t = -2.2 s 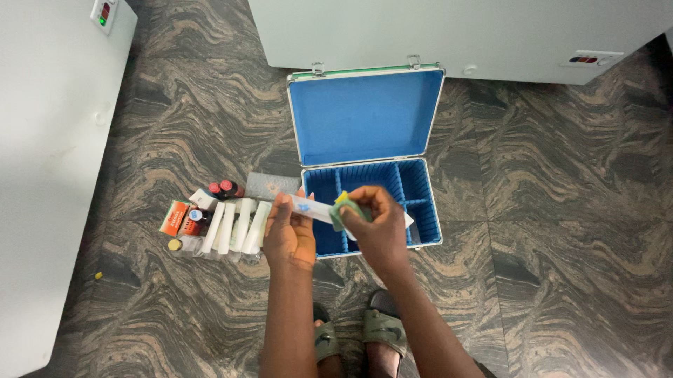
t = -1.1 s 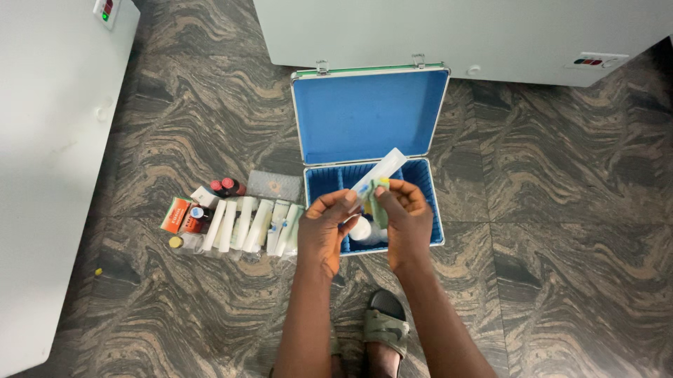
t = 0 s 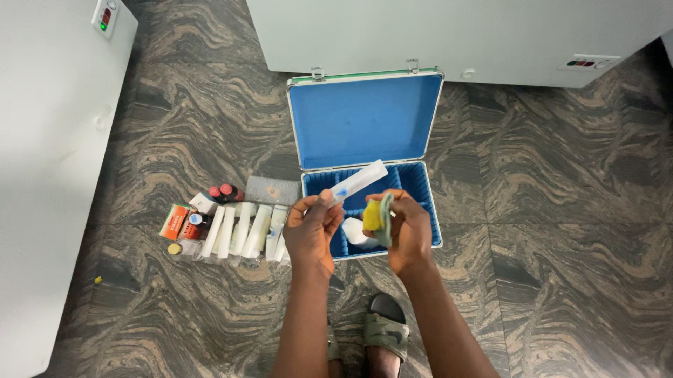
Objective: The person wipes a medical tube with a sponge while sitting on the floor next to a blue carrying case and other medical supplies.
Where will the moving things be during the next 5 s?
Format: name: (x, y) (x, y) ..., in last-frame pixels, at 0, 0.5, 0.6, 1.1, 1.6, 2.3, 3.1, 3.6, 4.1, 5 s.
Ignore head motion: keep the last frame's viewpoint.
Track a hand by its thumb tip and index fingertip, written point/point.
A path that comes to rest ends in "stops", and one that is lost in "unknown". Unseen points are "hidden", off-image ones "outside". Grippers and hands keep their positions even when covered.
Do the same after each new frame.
yellow and green sponge: (379, 218) (374, 243) (374, 250) (384, 244) (454, 245) (418, 258) (414, 253) (355, 223) hidden hidden
white packet with blue-hub needle: (356, 183) (361, 199) (368, 208) (384, 212) (447, 217) (419, 238) hidden hidden hidden hidden
left hand: (327, 194)/(321, 200) (345, 198)/(335, 202) (355, 202)/(344, 206) (378, 197)/(367, 203) (387, 209)/(387, 203) (389, 222)/(392, 214) (380, 219)/(382, 214) (324, 219)/(283, 203) (238, 225)/(250, 213) (232, 230)/(250, 226)
right hand: (395, 202)/(381, 198) (360, 213)/(369, 192) (354, 217)/(361, 196) (371, 208)/(374, 197) (465, 223)/(463, 222) (433, 237)/(437, 244) (436, 234)/(432, 239) (345, 204)/(343, 194) (295, 234)/(279, 226) (278, 239)/(260, 224)

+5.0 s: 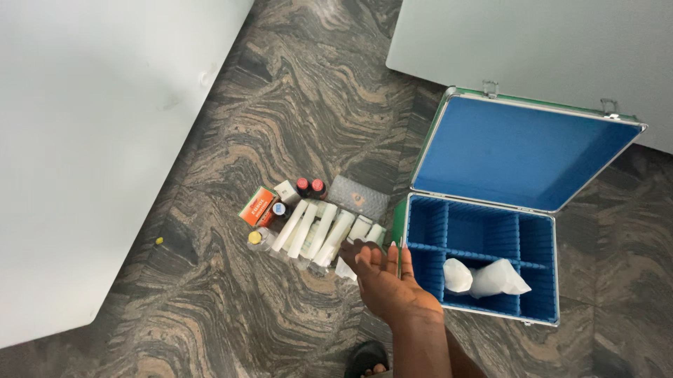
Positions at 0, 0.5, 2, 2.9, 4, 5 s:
yellow and green sponge: hidden hidden (595, 301) (578, 297) (577, 296) (603, 298)
white packet with blue-hub needle: (351, 252) hidden (480, 268) (486, 272) (483, 270) (500, 269)
left hand: (358, 258)/(367, 253) (366, 244)/(358, 233) (519, 274)/(517, 271) (533, 279)/(531, 275) (530, 276)/(527, 272) (573, 303)/(548, 271)
right hand: (394, 277)/(376, 252) (383, 237)/(379, 218) (591, 303)/(606, 275) (571, 299)/(577, 281) (563, 296)/(571, 281) (590, 292)/(595, 276)

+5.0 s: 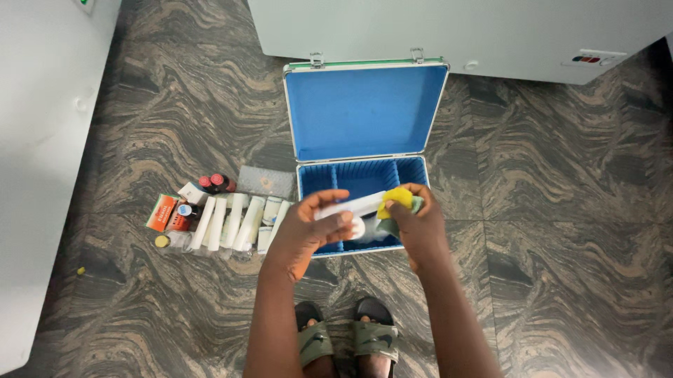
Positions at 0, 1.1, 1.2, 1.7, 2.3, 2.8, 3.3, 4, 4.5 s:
yellow and green sponge: (399, 206) (381, 207) (386, 204) (388, 206) (377, 210) (375, 216) (391, 202) (386, 200) (371, 203)
white packet with blue-hub needle: (351, 208) (357, 223) (361, 226) (364, 233) (357, 218) (336, 206) (354, 219) (366, 227) (359, 223)
left hand: (347, 213)/(346, 196) (361, 214)/(356, 194) (368, 219)/(366, 198) (372, 223)/(373, 204) (357, 208)/(351, 195) (333, 197)/(327, 192) (356, 205)/(348, 193) (373, 212)/(373, 213) (360, 194)/(371, 198)
right hand: (386, 204)/(394, 192) (368, 210)/(375, 199) (375, 205)/(382, 194) (376, 206)/(383, 195) (367, 216)/(370, 203) (368, 228)/(367, 213) (385, 204)/(388, 190) (376, 202)/(378, 189) (374, 196)/(369, 192)

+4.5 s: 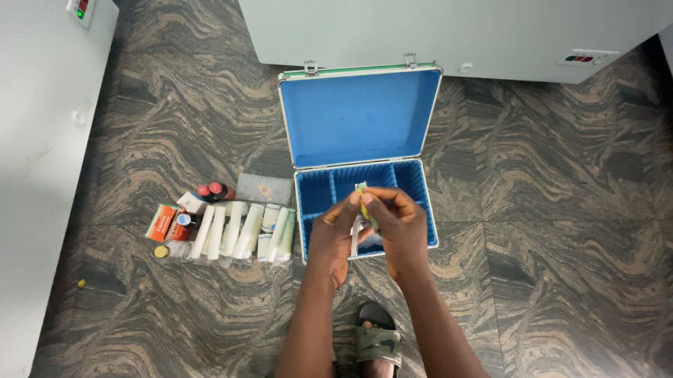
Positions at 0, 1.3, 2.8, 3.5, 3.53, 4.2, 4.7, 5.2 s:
yellow and green sponge: (366, 206) (324, 232) (364, 216) (330, 228) (329, 230) (348, 241) (353, 235) (349, 230)
white packet with blue-hub needle: (355, 226) (308, 206) (351, 227) (324, 210) (323, 210) (307, 213) (322, 220) (333, 221)
left hand: (355, 197)/(367, 200) (291, 188)/(308, 181) (349, 199)/(366, 205) (312, 189)/(329, 184) (310, 189)/(327, 184) (281, 193)/(308, 183) (304, 192)/(332, 191) (318, 189)/(346, 188)
right hand: (369, 198)/(364, 194) (326, 238)/(328, 231) (362, 203)/(363, 198) (331, 224)/(338, 217) (330, 226)/(337, 218) (334, 248)/(337, 239) (342, 243)/(345, 234) (347, 217)/(348, 214)

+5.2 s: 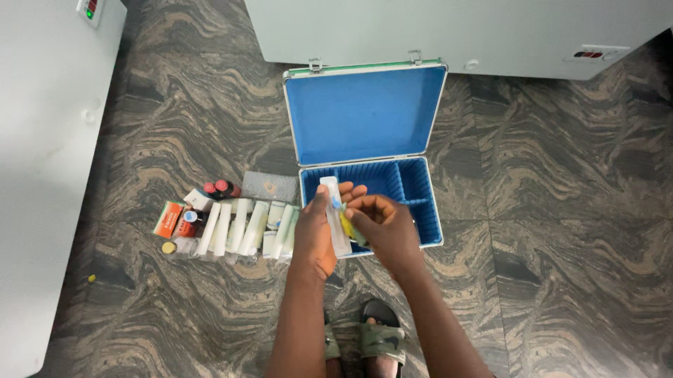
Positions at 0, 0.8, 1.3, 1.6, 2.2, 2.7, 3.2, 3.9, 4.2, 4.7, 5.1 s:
yellow and green sponge: (351, 226) (367, 209) (390, 213) (371, 203) (350, 230) (373, 214) (367, 207) (348, 223) (341, 240) (347, 260) (354, 235)
white packet with blue-hub needle: (335, 216) (348, 220) (359, 215) (358, 214) (333, 207) (334, 210) (357, 225) (340, 220) (319, 208) (306, 212) (307, 210)
left hand: (321, 185)/(349, 184) (347, 195)/(350, 198) (362, 203)/(356, 207) (359, 198)/(357, 203) (323, 181)/(326, 182) (329, 184)/(333, 166) (355, 190)/(358, 181) (321, 184)/(328, 173) (295, 184)/(304, 170) (270, 188)/(279, 174) (266, 189)/(279, 174)
right hand: (349, 212)/(350, 210) (367, 200)/(372, 193) (373, 199)/(373, 189) (374, 197)/(372, 186) (349, 220)/(349, 214) (372, 206)/(372, 202) (369, 195)/(368, 186) (346, 211)/(349, 205) (334, 229)/(337, 221) (334, 248)/(337, 242) (345, 227)/(351, 221)

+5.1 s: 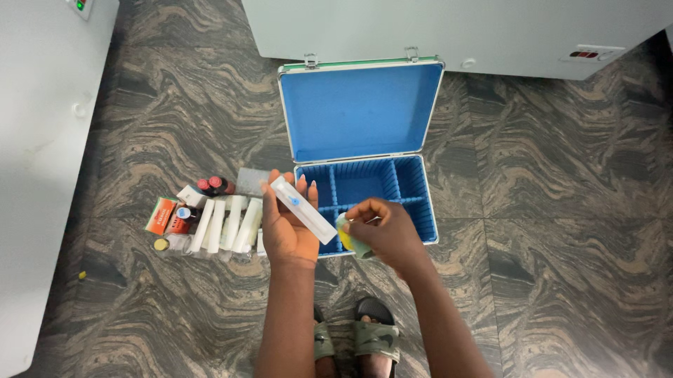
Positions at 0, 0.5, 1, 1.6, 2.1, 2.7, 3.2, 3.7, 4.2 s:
yellow and green sponge: (351, 236) (347, 227) (343, 239) (356, 220) (365, 210) (339, 242) (341, 247) (398, 204) (411, 198)
white packet with blue-hub needle: (304, 210) (309, 209) (312, 216) (342, 223) (351, 233) (316, 221) (298, 217) (356, 200) (380, 222)
left hand: (263, 189)/(276, 174) (274, 183)/(285, 172) (287, 182)/(301, 172) (328, 185)/(343, 176) (347, 188)/(364, 182) (287, 190)/(300, 176) (261, 194)/(262, 177) (331, 197)/(329, 187) (379, 225)/(383, 208)
right hand: (342, 228)/(348, 222) (343, 217)/(346, 209) (337, 227)/(342, 221) (353, 210)/(357, 204) (365, 198)/(367, 189) (334, 231)/(335, 225) (331, 231)/(331, 220) (399, 192)/(404, 181) (416, 187)/(422, 175)

